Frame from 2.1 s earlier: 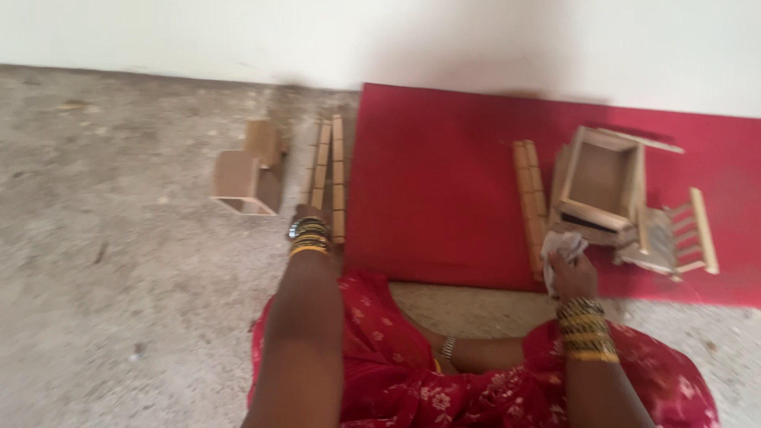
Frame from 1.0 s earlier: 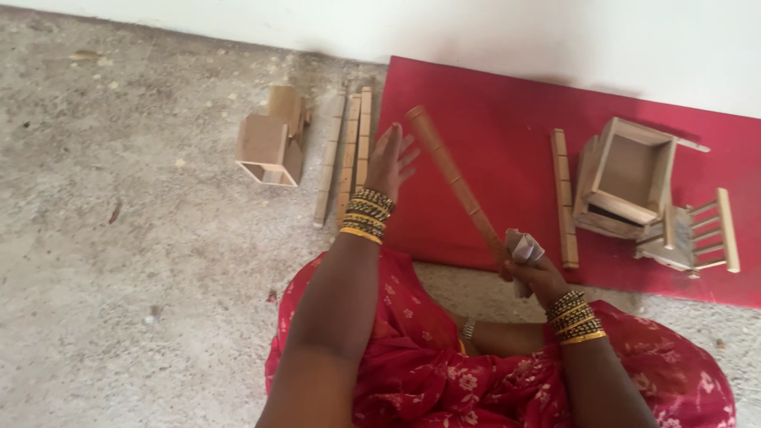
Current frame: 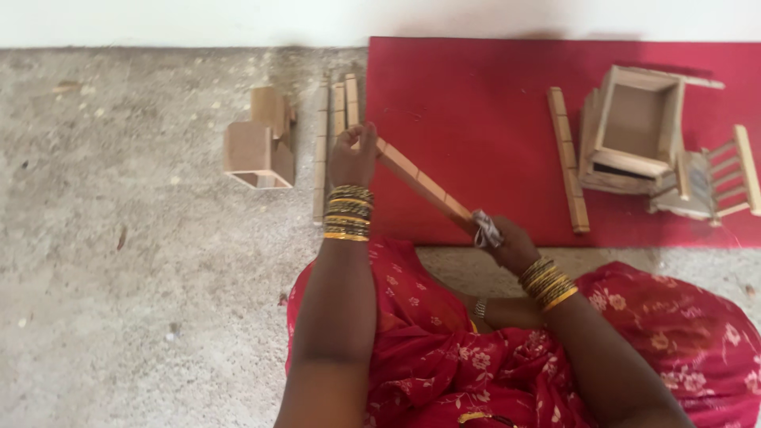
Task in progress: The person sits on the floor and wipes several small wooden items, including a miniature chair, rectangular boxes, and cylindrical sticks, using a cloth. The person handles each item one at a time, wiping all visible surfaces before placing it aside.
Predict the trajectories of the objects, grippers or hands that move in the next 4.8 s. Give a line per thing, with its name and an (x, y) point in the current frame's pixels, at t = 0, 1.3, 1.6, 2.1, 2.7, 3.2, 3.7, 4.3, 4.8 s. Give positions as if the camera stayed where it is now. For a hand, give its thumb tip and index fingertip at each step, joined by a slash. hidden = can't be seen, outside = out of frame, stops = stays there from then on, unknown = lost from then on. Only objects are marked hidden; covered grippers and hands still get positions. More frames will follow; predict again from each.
grey-white wiping cloth: (485, 229) (450, 225) (477, 239) (456, 238) (482, 228) (567, 215) (533, 217) (478, 196) (471, 206)
reddish notched wooden stick: (419, 181) (453, 212) (452, 205) (455, 220) (440, 134) (316, 154) (301, 178) stops
light notched wooden stick: (568, 160) (568, 160) (568, 160) (568, 160) (568, 160) (564, 154) (502, 145) (446, 171) (452, 178)
left hand: (370, 123)/(366, 136) (459, 185)/(477, 175) (433, 152)/(444, 143) (457, 208)/(473, 206) (469, 163)/(461, 170) (325, 171)/(310, 170) (371, 122)/(358, 126) (412, 126)/(427, 118) (421, 140)/(427, 115)
right hand: (475, 238)/(477, 236) (433, 231)/(438, 220) (451, 243)/(459, 234) (430, 245)/(428, 227) (460, 242)/(464, 232) (559, 213)/(569, 215) (513, 214)/(514, 216) (460, 210)/(476, 175) (453, 208)/(466, 200)

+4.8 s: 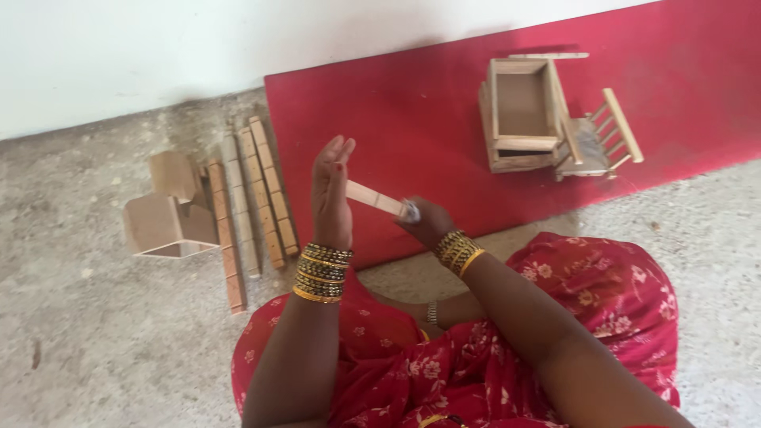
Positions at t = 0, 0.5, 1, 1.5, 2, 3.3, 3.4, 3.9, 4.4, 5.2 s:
grey-white wiping cloth: (409, 213) (420, 229) (420, 234) (497, 177) (492, 160) (445, 173) (422, 190) (422, 190) (430, 185) (489, 184)
light notched wooden stick: (373, 199) (347, 159) (240, 194) (260, 190) (258, 226) stops
shallow rectangular wooden box: (522, 103) (522, 103) (522, 103) (522, 103) (519, 106) (428, 216) (441, 216) (439, 214) (435, 218) (428, 223)
left hand: (337, 167)/(338, 142) (370, 170)/(377, 175) (252, 209)/(236, 214) (259, 198)/(242, 190) (300, 208)/(290, 195) (415, 189)/(411, 211) (412, 190)/(414, 208) (401, 198)/(407, 218) (401, 201)/(408, 220) (404, 200)/(409, 225)
right hand: (394, 220)/(404, 208) (411, 250)/(410, 238) (419, 249)/(408, 243) (490, 186)/(487, 166) (493, 167)/(503, 134) (462, 170)/(444, 170) (440, 192)/(428, 176) (431, 200)/(418, 189) (436, 197)/(424, 181) (435, 198)/(428, 179)

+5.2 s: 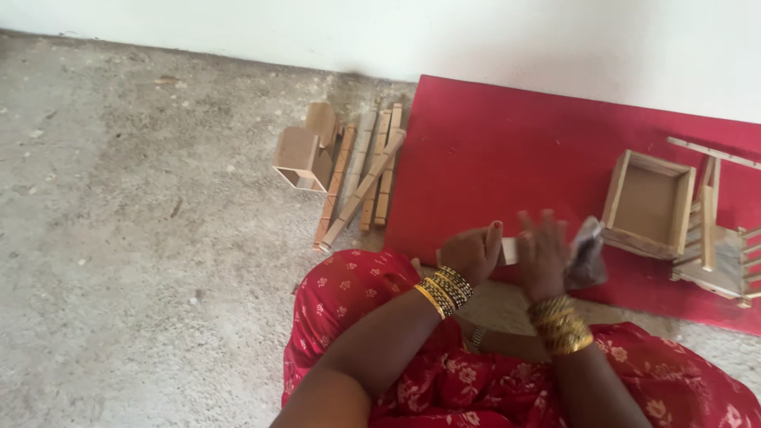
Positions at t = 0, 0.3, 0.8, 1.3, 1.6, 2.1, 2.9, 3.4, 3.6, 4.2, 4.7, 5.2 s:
grey-white wiping cloth: (586, 252) (591, 251) (527, 228) (560, 229) (558, 192) (540, 261) (541, 290) (677, 262) (624, 247) (615, 264) (580, 252) (490, 262)
shallow rectangular wooden box: (511, 253) (520, 243) (495, 222) (521, 228) (522, 248) (500, 208) (373, 164) (354, 168) stops
shallow rectangular wooden box: (649, 202) (649, 202) (649, 202) (649, 202) (649, 202) (649, 202) (649, 202) (649, 202) (658, 189) (625, 181) (508, 239) (513, 235)
left hand: (494, 227)/(487, 253) (488, 219)/(483, 242) (438, 193)/(458, 213) (459, 204)/(480, 211) (485, 215)/(488, 236) (433, 170)/(438, 192) (404, 188)/(388, 186) (411, 190)/(398, 176) (431, 208)/(419, 193) (462, 205)/(448, 195) (471, 202)/(474, 230) (465, 216)/(482, 228)
right hand: (524, 241)/(524, 221) (557, 252)/(575, 231) (534, 255)/(537, 239) (537, 250)/(550, 231) (571, 214)/(574, 201) (554, 247)/(537, 242) (563, 261)/(553, 255) (712, 248)/(715, 240) (620, 238)/(646, 224) (616, 243)/(655, 244) (616, 248)/(606, 240) (517, 228)/(504, 223)

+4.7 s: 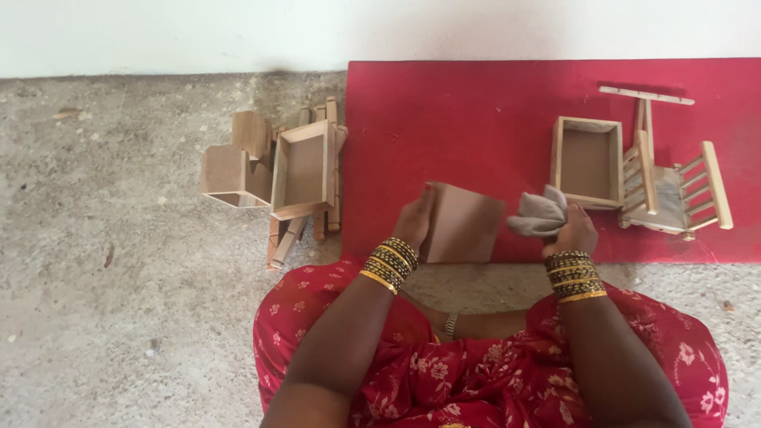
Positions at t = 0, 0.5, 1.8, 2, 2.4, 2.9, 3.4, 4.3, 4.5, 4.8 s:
grey-white wiping cloth: (539, 213) (456, 240) (450, 306) (481, 290) (482, 230) (446, 222) (479, 218) (514, 249) (516, 251) (524, 249)
shallow rectangular wooden box: (461, 224) (463, 221) (439, 206) (443, 209) (472, 235) (468, 238) (472, 238) (316, 147) (311, 150) (298, 153)
left hand: (426, 185)/(435, 211) (422, 200)/(442, 208) (399, 179)/(417, 182) (405, 180)/(425, 183) (435, 210)/(455, 223) (421, 211)/(440, 224) (458, 219)/(464, 233) (375, 170)/(365, 153) (358, 170)/(351, 168) (340, 186)/(325, 176)
right hand: (571, 203)/(560, 196) (475, 202)/(462, 199) (442, 303)/(444, 287) (469, 282)/(462, 272) (460, 245)/(468, 215) (445, 248)/(452, 222) (473, 216)/(483, 200) (516, 211)/(507, 208) (518, 211)/(509, 208) (525, 206)/(523, 208)

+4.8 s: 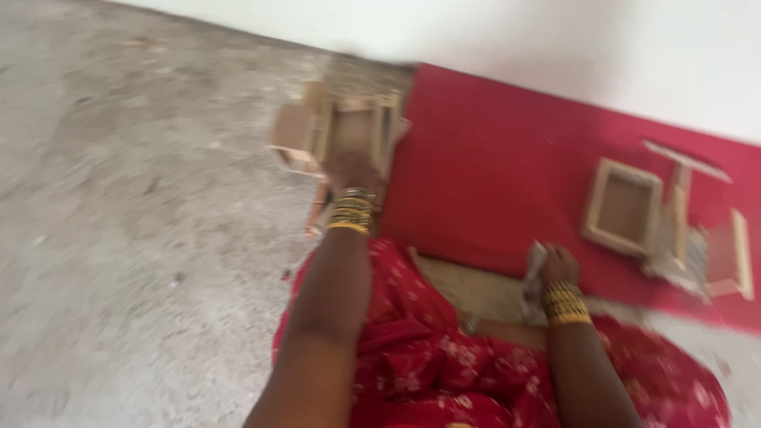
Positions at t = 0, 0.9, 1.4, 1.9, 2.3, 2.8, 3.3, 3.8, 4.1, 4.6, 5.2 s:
grey-white wiping cloth: (535, 279) (552, 264) (549, 293) (546, 259) (455, 224) (468, 228) (506, 239) (513, 248) (491, 254) (511, 266) (519, 268)
shallow rectangular wooden box: (622, 207) (614, 218) (503, 216) (511, 245) (515, 255) (515, 253) (506, 255) (506, 253) (515, 252) (494, 257) (494, 238)
left hand: (378, 176)/(365, 163) (459, 253)/(450, 242) (451, 199)/(435, 182) (475, 206)/(456, 223) (461, 228)/(450, 254) (456, 227)/(448, 256) (454, 223)/(443, 254) (454, 222)/(443, 254) (453, 225)/(447, 254) (456, 221)/(439, 252) (425, 201)/(438, 216)
right hand: (546, 239)/(542, 240) (556, 243)/(582, 241) (534, 257)/(522, 254) (575, 228)/(558, 227) (475, 241)/(476, 218) (470, 253)/(477, 232) (487, 256)/(494, 234) (503, 252)/(508, 234) (462, 252)/(461, 234) (536, 242)/(511, 239) (529, 249)/(508, 245)

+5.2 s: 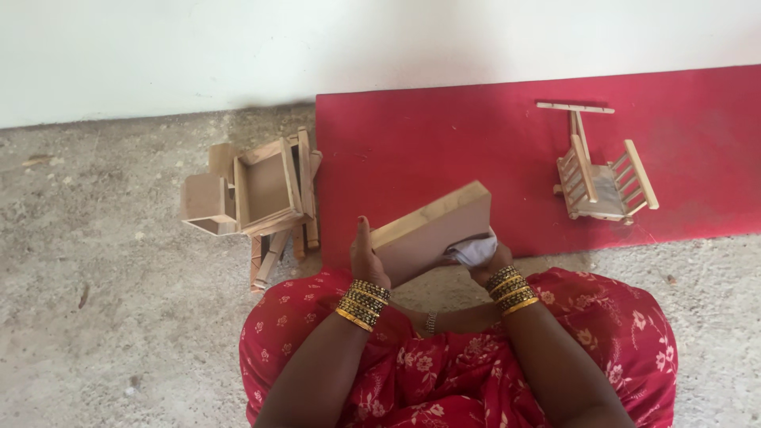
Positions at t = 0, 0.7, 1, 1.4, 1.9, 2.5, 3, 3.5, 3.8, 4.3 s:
grey-white wiping cloth: (473, 250) (464, 243) (413, 242) (419, 242) (448, 239) (481, 235) (442, 243) (459, 226) (489, 210) (473, 221)
shallow rectangular wooden box: (430, 233) (414, 218) (441, 234) (437, 230) (451, 247) (425, 242) (426, 243) (428, 233) (333, 169) (267, 178)
left hand: (362, 219)/(381, 229) (359, 223)/(376, 220) (381, 236)/(400, 237) (377, 235)/(401, 235) (389, 232)/(399, 236) (406, 241)/(394, 201) (414, 231)/(396, 204) (410, 216)/(382, 199) (296, 183)/(290, 190) (255, 188)/(240, 221)
right hand: (475, 230)/(457, 232) (453, 239)/(455, 232) (405, 253)/(423, 222) (420, 261)/(423, 246) (495, 218)/(501, 212) (505, 219)/(485, 224) (433, 246)/(434, 244) (470, 226)/(475, 219) (482, 228)/(489, 218) (484, 227)/(489, 219)

